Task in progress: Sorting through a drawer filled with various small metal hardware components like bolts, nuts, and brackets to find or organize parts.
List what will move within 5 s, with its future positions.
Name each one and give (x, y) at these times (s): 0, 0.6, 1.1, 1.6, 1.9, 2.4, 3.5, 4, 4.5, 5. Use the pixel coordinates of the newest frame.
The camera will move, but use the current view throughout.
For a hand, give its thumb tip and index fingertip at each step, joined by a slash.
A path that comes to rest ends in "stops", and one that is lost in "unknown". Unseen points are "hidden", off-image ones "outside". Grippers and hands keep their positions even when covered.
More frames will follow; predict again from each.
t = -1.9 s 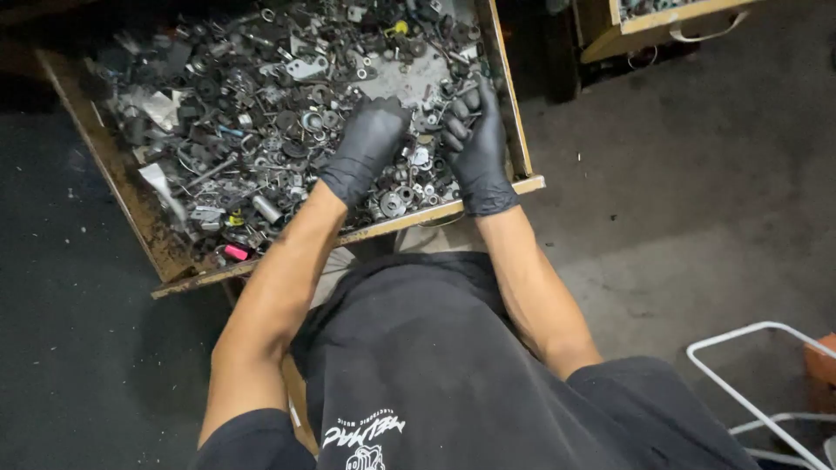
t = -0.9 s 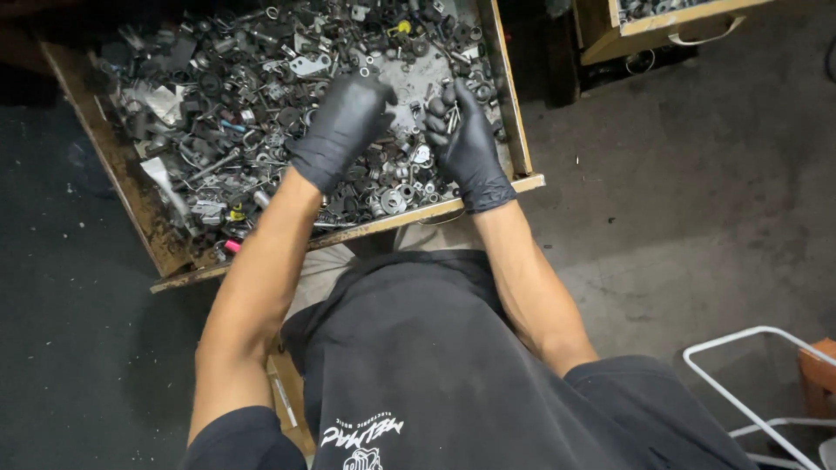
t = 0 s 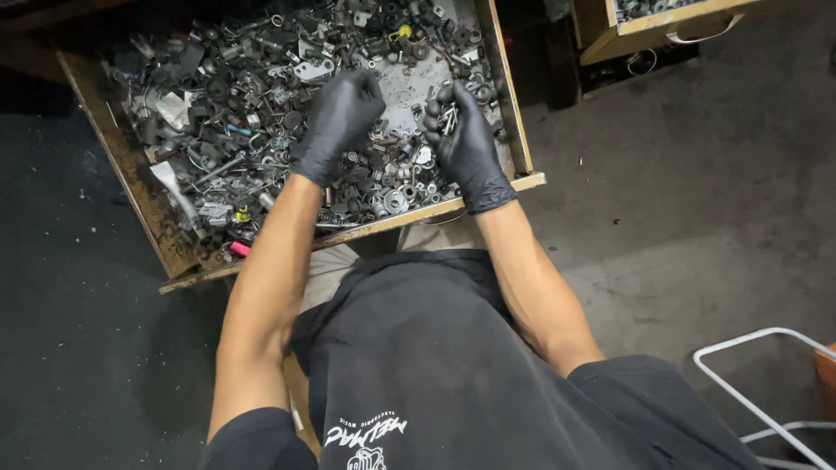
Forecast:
handful of small silver bolts: (449, 119) (443, 122) (449, 123) (447, 123) (442, 121) (397, 120) (466, 112) (446, 112) stops
left hand: (376, 99)/(379, 102) (396, 97)/(398, 85) (378, 124)/(378, 122) (376, 120)/(380, 123) (376, 97)/(376, 89) (375, 112)/(380, 108) (344, 111)/(358, 118) (365, 92)/(361, 94) (361, 62)/(357, 55) (381, 123)/(398, 127)
right hand: (453, 80)/(444, 98) (445, 80)/(435, 98) (445, 79)/(437, 102) (444, 84)/(435, 106) (443, 86)/(436, 100) (412, 82)/(379, 78) (480, 68)/(472, 105) (462, 75)/(440, 86) stops

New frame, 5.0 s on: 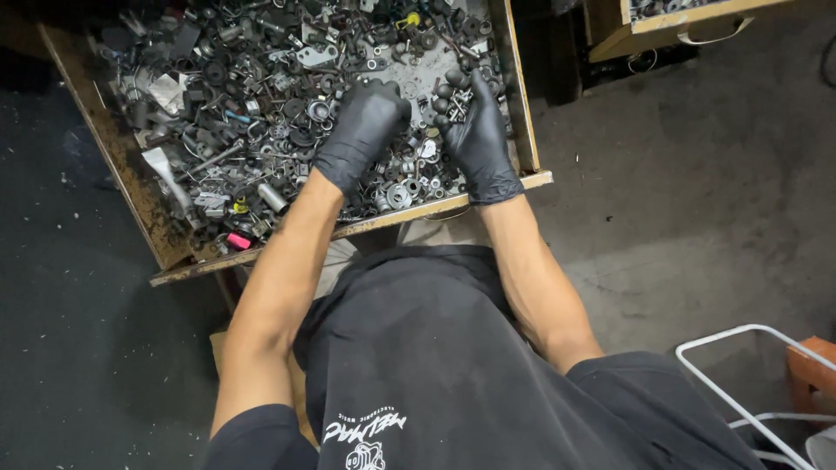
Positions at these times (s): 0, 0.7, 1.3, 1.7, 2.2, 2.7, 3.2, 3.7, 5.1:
handful of small silver bolts: (458, 104) (465, 102) (454, 103) (478, 102) stops
left hand: (388, 113)/(405, 119) (416, 100)/(415, 99) (415, 100)/(418, 96) (427, 125)/(427, 117) (425, 148)/(413, 142) (426, 168)/(423, 141) (325, 93)/(329, 78) (382, 119)/(367, 102) (381, 120)/(379, 127)
right hand: (473, 68)/(450, 78) (483, 64)/(465, 82) (474, 62)/(448, 78) (487, 60)/(478, 89) (497, 60)/(485, 92) (501, 62)/(487, 91) (502, 63)/(489, 92) (498, 62)/(485, 93) (496, 59)/(486, 90)

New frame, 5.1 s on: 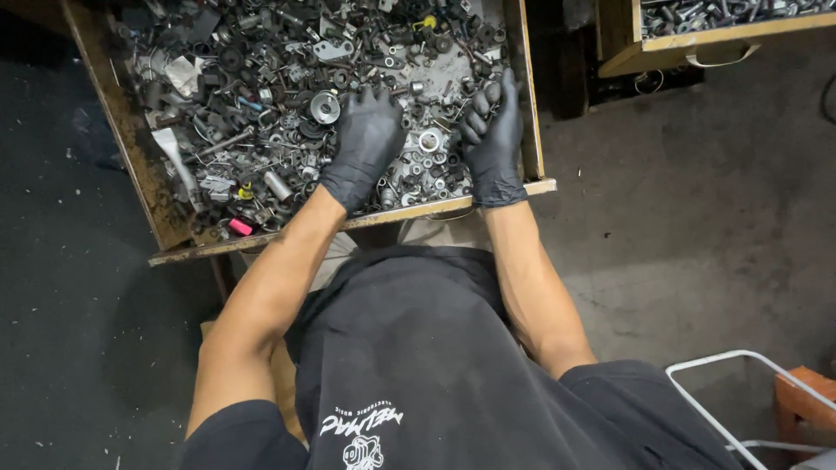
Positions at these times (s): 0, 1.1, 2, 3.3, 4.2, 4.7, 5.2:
handful of small silver bolts: (491, 112) (485, 110) (476, 105) (472, 100) hidden hidden hidden
long thin silver bolt: hidden (409, 86) (463, 90) hidden hidden hidden hidden
left hand: (393, 123)/(390, 130) (404, 99)/(403, 77) (456, 113)/(449, 100) (404, 80)/(413, 75) (523, 146)/(533, 125) (494, 137)/(504, 128) (455, 96)/(451, 92)
right hand: (509, 71)/(497, 101) (501, 71)/(483, 94) (516, 73)/(468, 65) (524, 70)/(464, 60) outside/(643, 36) unknown

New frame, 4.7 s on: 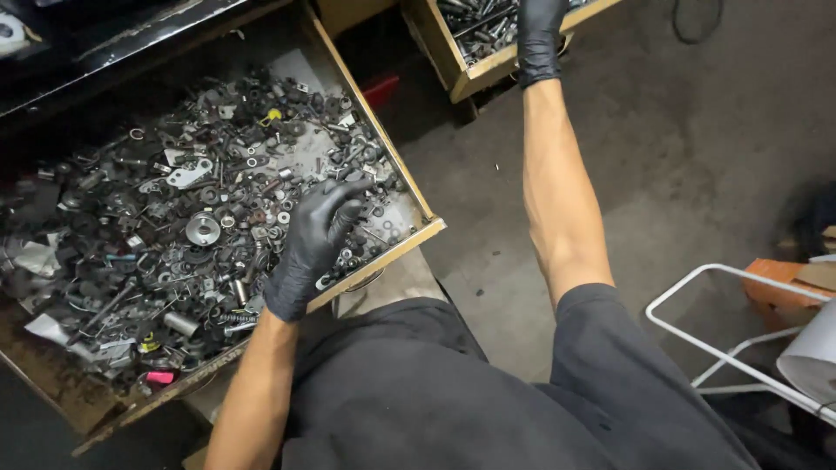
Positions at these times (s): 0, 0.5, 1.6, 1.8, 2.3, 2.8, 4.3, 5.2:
small bunch of steel bolts: hidden hidden hidden hidden hidden hidden (378, 185) (412, 172)
left hand: (359, 206)/(371, 189) (305, 184)/(302, 180) (286, 248)/(278, 218) (282, 235)/(276, 221) (279, 237)/(250, 186) (273, 223)/(247, 205) (305, 216)/(301, 210) (388, 198)/(387, 198)

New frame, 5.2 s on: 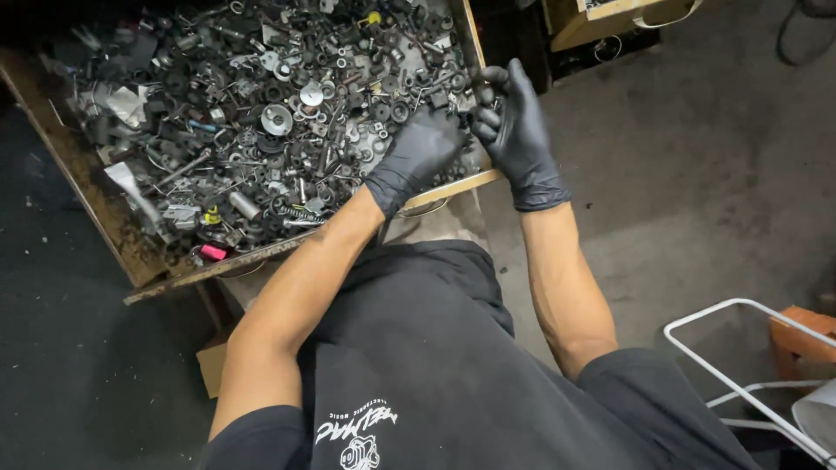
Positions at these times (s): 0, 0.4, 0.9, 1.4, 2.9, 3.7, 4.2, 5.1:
small bunch of steel bolts: (498, 104) (482, 121) hidden hidden (450, 95) (445, 112) (447, 109) (451, 103)
left hand: (452, 140)/(451, 139) (459, 97)/(459, 89) (415, 178)/(426, 134) (414, 140)/(427, 93) (409, 71)/(405, 67) (420, 95)/(407, 90) (381, 66)/(382, 37) (371, 54)/(364, 54)
right hand: (512, 60)/(487, 75) (503, 69)/(467, 80) (526, 68)/(515, 97) (525, 70)/(507, 95) (461, 52)/(450, 74) (452, 66)/(433, 79) (456, 53)/(462, 94) (451, 60)/(435, 75)

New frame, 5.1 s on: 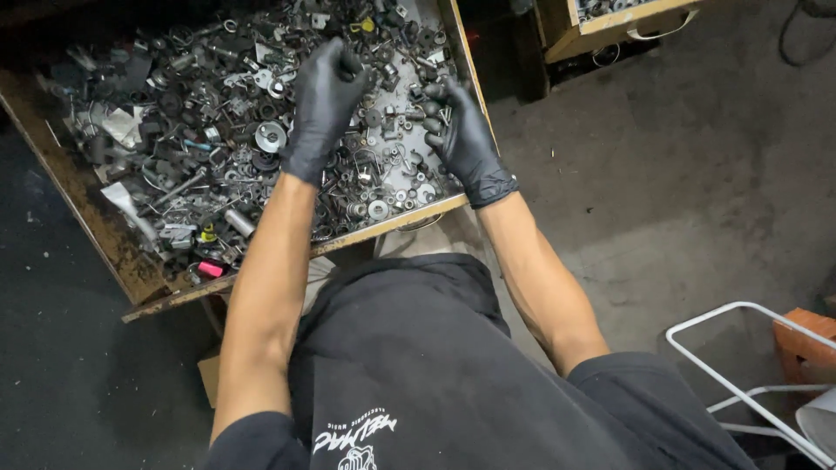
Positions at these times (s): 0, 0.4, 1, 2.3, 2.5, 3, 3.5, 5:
small bunch of steel bolts: (445, 119) (432, 127) hidden hidden hidden (435, 121) (413, 124) hidden
left hand: (365, 72)/(358, 73) (409, 115)/(404, 100) (422, 117)/(420, 71) (344, 90)/(303, 70) (340, 42)/(346, 32) (372, 78)/(366, 68) (393, 120)/(381, 97) (381, 94)/(347, 39)
right hand: (446, 77)/(429, 92) (439, 75)/(406, 91) (454, 68)/(462, 107) (513, 66)/(490, 110) (482, 68)/(473, 108) (444, 77)/(417, 85) (435, 72)/(395, 84) (450, 77)/(448, 122)

